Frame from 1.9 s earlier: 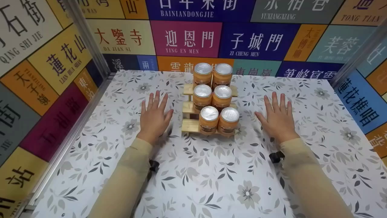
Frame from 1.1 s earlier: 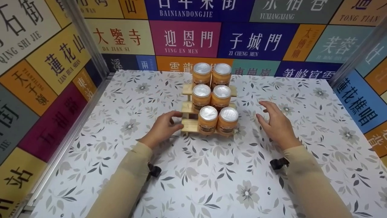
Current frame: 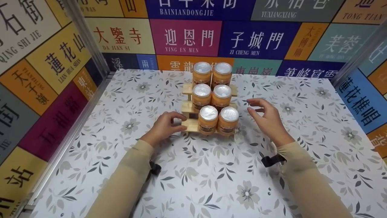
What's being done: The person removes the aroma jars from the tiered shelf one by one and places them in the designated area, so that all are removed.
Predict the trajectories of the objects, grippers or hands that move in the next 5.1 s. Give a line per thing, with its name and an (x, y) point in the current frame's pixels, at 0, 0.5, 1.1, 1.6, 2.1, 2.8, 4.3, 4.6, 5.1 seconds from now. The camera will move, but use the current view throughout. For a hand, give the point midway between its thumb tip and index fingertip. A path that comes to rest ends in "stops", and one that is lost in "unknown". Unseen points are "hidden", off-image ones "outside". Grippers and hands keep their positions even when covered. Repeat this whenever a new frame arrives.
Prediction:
orange jar with silver lid: (222, 73) (222, 73) (222, 73) (222, 73) (222, 74) (227, 74) (254, 96) (253, 101) (251, 105)
right hand: (251, 101) (242, 91) (238, 77) (233, 71) (229, 68) (233, 68) (262, 87) (261, 93) (258, 98)

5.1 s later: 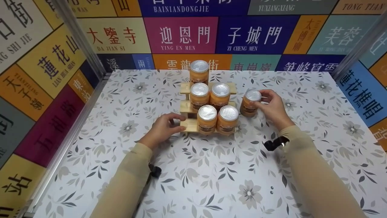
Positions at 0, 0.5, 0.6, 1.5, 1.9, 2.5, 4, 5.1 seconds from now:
right hand: (258, 95) (258, 94) (258, 94) (255, 83) (249, 81) (238, 79) (214, 70) (204, 66)

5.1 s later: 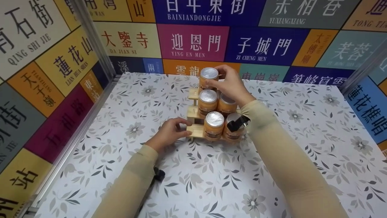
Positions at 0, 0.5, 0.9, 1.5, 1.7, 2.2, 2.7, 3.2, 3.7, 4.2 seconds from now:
orange jar with silver lid: (209, 79) (221, 78) (237, 77) (255, 89) (259, 90) (273, 94) (283, 99) (285, 106) (280, 113) (277, 115)
right hand: (213, 74) (226, 72) (241, 70) (260, 80) (265, 81) (279, 85) (290, 90) (292, 97) (287, 104) (284, 107)

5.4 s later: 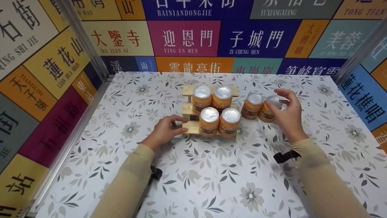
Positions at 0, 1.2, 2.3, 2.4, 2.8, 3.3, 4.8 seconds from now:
orange jar with silver lid: (222, 97) (222, 97) (222, 97) (222, 97) (224, 96) (230, 91) (257, 110)
right hand: (274, 93) (240, 92) (227, 91) (227, 91) (229, 90) (237, 83) (264, 102)

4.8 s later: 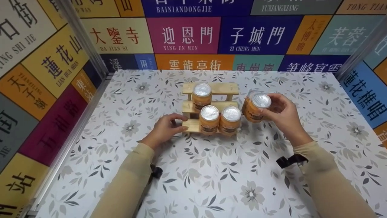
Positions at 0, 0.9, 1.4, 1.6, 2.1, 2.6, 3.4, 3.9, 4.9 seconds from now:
orange jar with silver lid: (258, 108) (251, 118) stops
right hand: (265, 100) (259, 111) (259, 111) (259, 108) (257, 103) (243, 100) (222, 93) (212, 90) (207, 89)

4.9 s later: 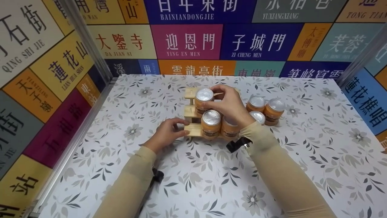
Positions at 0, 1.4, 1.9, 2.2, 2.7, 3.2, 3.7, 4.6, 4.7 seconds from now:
orange jar with silver lid: (204, 101) (243, 94) (261, 98) (268, 101) (276, 108) (280, 115) (275, 124) stops
right hand: (209, 94) (250, 85) (267, 90) (276, 92) (286, 98) (289, 106) (284, 116) (281, 115) (281, 113)

